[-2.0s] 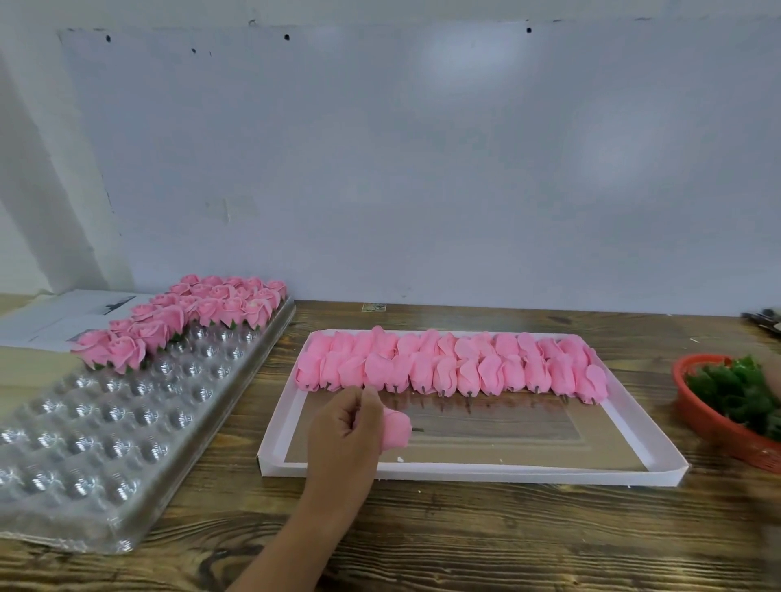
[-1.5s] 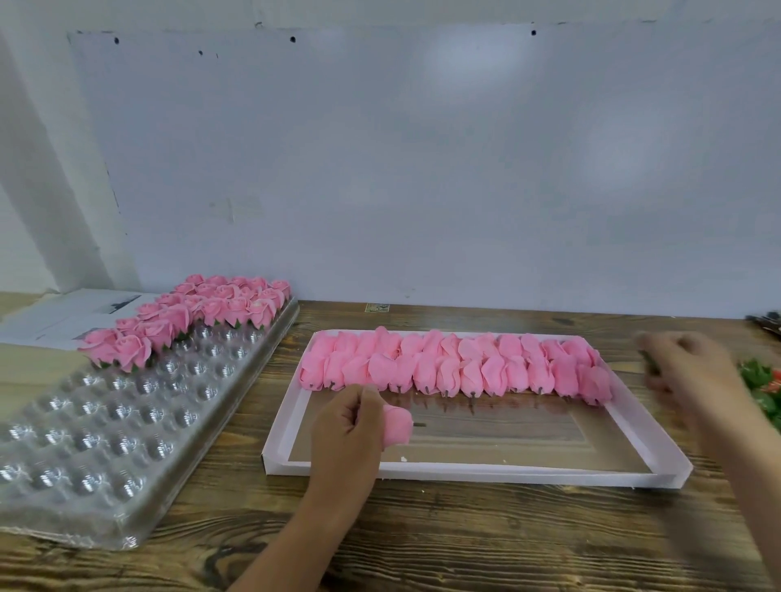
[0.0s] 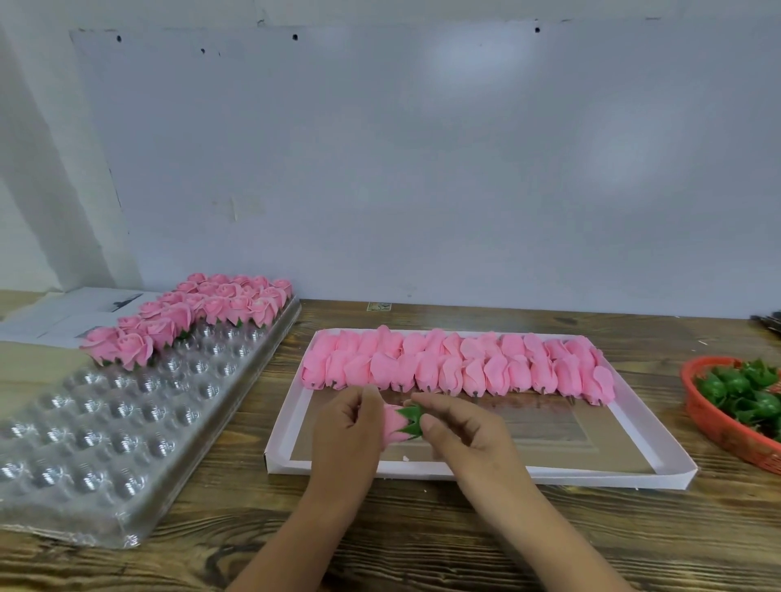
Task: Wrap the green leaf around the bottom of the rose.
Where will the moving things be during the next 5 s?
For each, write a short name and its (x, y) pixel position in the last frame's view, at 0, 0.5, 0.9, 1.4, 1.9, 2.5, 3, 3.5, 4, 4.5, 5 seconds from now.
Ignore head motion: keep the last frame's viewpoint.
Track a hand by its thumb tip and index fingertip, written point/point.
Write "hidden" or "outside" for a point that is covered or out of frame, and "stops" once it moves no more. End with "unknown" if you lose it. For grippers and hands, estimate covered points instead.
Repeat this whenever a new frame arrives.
pink artificial rose: (392, 424) (392, 424) (391, 422) (391, 422) (387, 422) (399, 434) (398, 432) (393, 432) (412, 419) (432, 404) (394, 429)
green leaf calyx: (411, 420) (413, 418) (411, 411) (406, 418) (402, 420) (413, 426) (412, 428) (407, 425) (431, 430) (448, 430) hidden
left hand: (370, 386)/(382, 422) (370, 385)/(386, 424) (368, 388)/(382, 424) (370, 387)/(384, 424) (371, 388)/(389, 412) (384, 393)/(393, 425) (381, 389)/(390, 429) (374, 389)/(385, 424) (409, 387)/(408, 399) (434, 416)/(424, 388) (440, 412)/(441, 411)
right hand: (421, 422)/(408, 400) (425, 415)/(417, 407) (409, 431)/(412, 400) (403, 437)/(406, 407) (414, 425)/(406, 413) (402, 430)/(403, 411) (396, 439)/(398, 406) (403, 440)/(404, 413) (400, 441)/(400, 406) (407, 426)/(403, 396) (393, 465)/(381, 436)

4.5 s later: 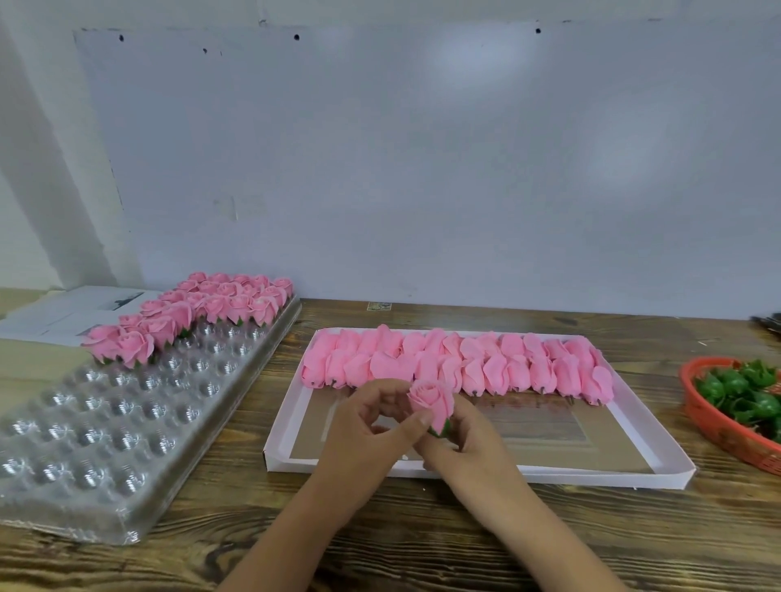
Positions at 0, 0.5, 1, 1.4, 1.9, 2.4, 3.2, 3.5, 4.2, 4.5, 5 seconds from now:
pink artificial rose: (431, 403) (393, 428) (414, 412) (396, 428) (415, 426) (407, 427) (424, 413) (420, 422) (426, 410) (409, 421) (428, 406)
left hand: (433, 415)/(423, 387) (439, 410)/(440, 410) (449, 420)/(431, 373) (441, 425)/(447, 420) (432, 407)/(437, 399) (449, 445)/(443, 426) (428, 419)/(438, 382) (411, 399)/(429, 375) (454, 428)/(436, 375) (442, 418)/(444, 398) (448, 432)/(442, 397)
right hand: (406, 424)/(402, 395) (392, 464)/(380, 434) (402, 439)/(395, 438) (392, 456)/(381, 417) (401, 441)/(389, 428) (400, 453)/(381, 433) (403, 431)/(387, 407) (399, 443)/(388, 425) (407, 436)/(404, 415) (403, 451)/(410, 446) (426, 435)/(422, 442)

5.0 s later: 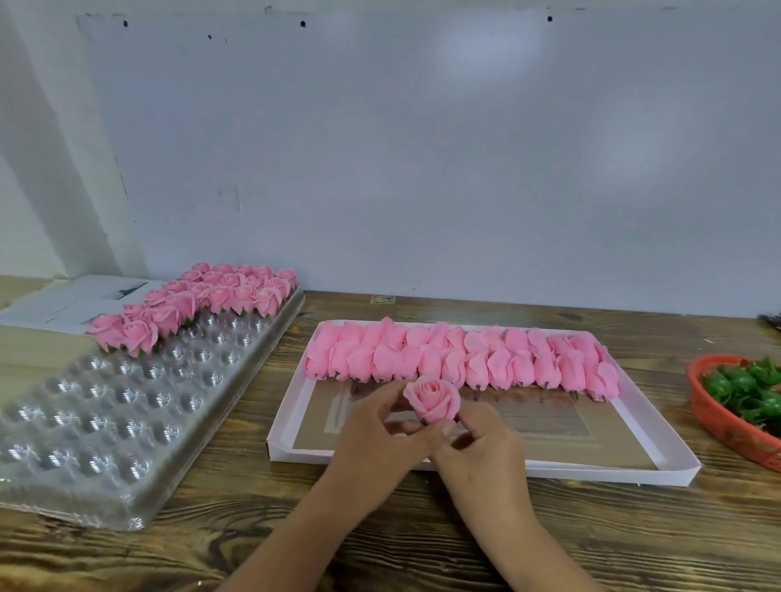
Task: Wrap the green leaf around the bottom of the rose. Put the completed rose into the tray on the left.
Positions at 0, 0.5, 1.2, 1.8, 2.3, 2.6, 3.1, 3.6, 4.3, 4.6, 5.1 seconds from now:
pink artificial rose: (432, 399) (321, 308) (253, 301) (260, 303) (257, 306) (254, 316) (254, 320) (255, 322) (257, 316) stops
left hand: (452, 424)/(446, 390) (340, 328)/(331, 311) (262, 314)/(248, 324) (261, 322)/(253, 327) (258, 327)/(247, 333) (259, 335)/(239, 341) (251, 342)/(237, 342) (251, 343)/(241, 343) (294, 331)/(301, 326) (433, 423)/(404, 456) (425, 426)/(400, 460)
right hand: (429, 427)/(426, 434) (434, 416)/(444, 378) (454, 422)/(443, 384) (457, 421)/(439, 387) (456, 419)/(439, 387) (457, 421)/(438, 387) (458, 420)/(440, 388) (461, 416)/(442, 387) (469, 404)/(455, 382) (498, 386)/(491, 355) (605, 382)/(608, 392)

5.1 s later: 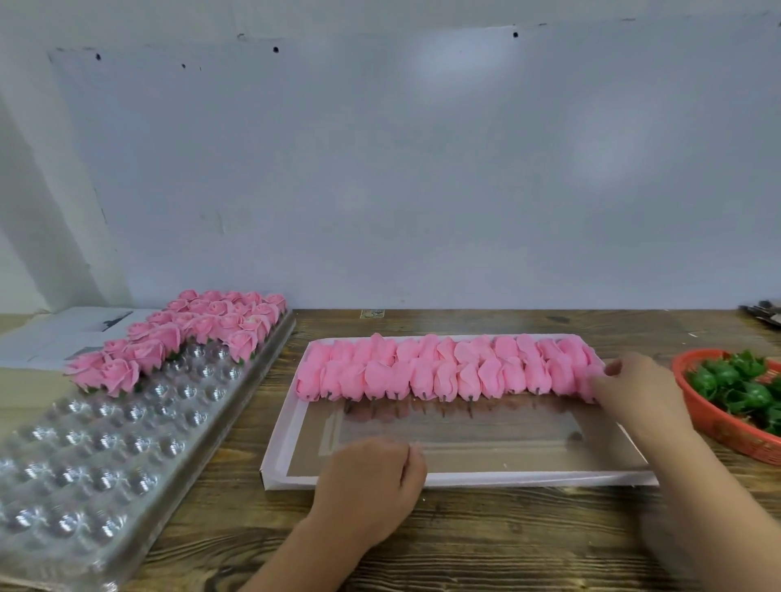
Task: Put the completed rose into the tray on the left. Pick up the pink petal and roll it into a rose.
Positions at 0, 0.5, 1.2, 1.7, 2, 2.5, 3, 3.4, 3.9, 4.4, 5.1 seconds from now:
pink artificial rose: (591, 383) (590, 377) (596, 377) (466, 373) (423, 393) (415, 414) (413, 418) (408, 413) (416, 426) (424, 433) (422, 416)
left hand: (419, 444)/(396, 479) (419, 445)/(396, 481) (418, 447)/(392, 485) (459, 380)/(476, 399) (468, 386)/(476, 393) (452, 386)/(458, 399) (451, 390)/(452, 412) (455, 397)/(444, 419) (456, 403)/(446, 406) (470, 417)/(458, 397) (467, 415)/(452, 386)
right hand: (594, 385)/(598, 394) (588, 396)/(591, 389) (601, 388)/(605, 383) (469, 392)/(468, 377) (434, 420)/(421, 396) (422, 435)/(406, 415) (429, 422)/(410, 434) (410, 439)/(406, 443) (426, 426)/(403, 437) (439, 435)/(413, 441) (431, 428)/(404, 415)

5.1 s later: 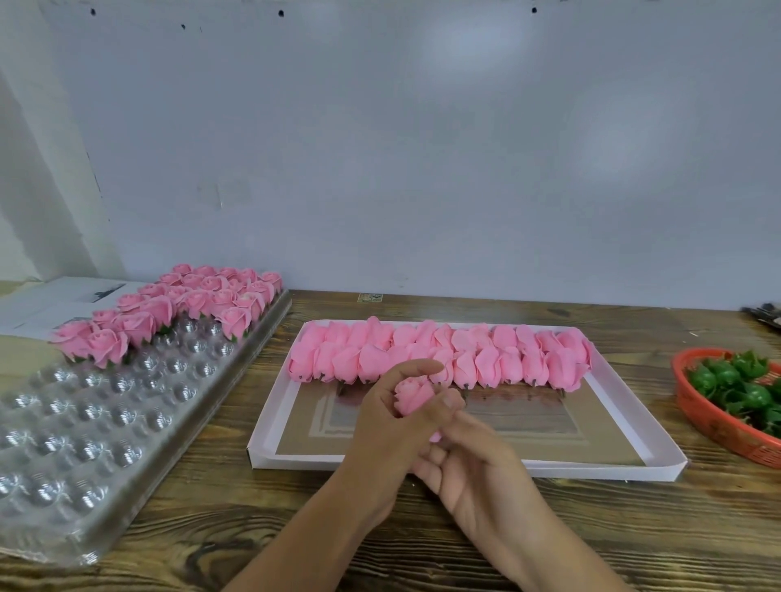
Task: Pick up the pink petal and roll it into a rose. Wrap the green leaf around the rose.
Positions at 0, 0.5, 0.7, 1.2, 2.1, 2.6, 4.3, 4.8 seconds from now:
pink artificial rose: (416, 400) (443, 397) (448, 395) (446, 399) (435, 395) (430, 395) hidden (417, 383)
left hand: (463, 402)/(449, 371) (470, 408)/(456, 363) (466, 417)/(458, 367) (466, 415)/(459, 378) (461, 410)/(454, 383) (450, 405)/(448, 379) unknown
right hand: (425, 413)/(398, 399) (454, 389)/(417, 395) (456, 390)/(419, 403) (454, 389)/(422, 396) (469, 378)/(432, 432) (750, 415)/(757, 407) unknown

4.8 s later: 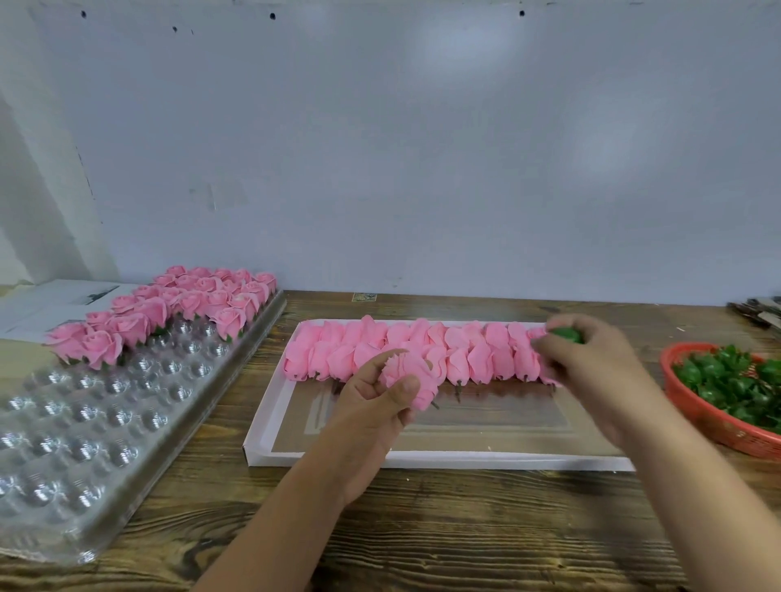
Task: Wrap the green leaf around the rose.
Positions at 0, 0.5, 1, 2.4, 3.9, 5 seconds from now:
pink artificial rose: (410, 378) (411, 379) (407, 377) (431, 395) (425, 385) (423, 389)
green leaf calyx: (565, 336) (467, 411) (461, 419) (457, 409) (451, 367) (447, 368)
left hand: (423, 379)/(419, 352) (426, 375)/(428, 369) (422, 378)/(424, 370) (450, 400)/(449, 384) (432, 385)/(431, 364) (431, 384)/(436, 366)
right hand: (531, 345)/(533, 341) (452, 385)/(445, 390) (467, 365)/(441, 398) (467, 374)/(429, 399) (450, 378)/(454, 353) (454, 380)/(451, 358)

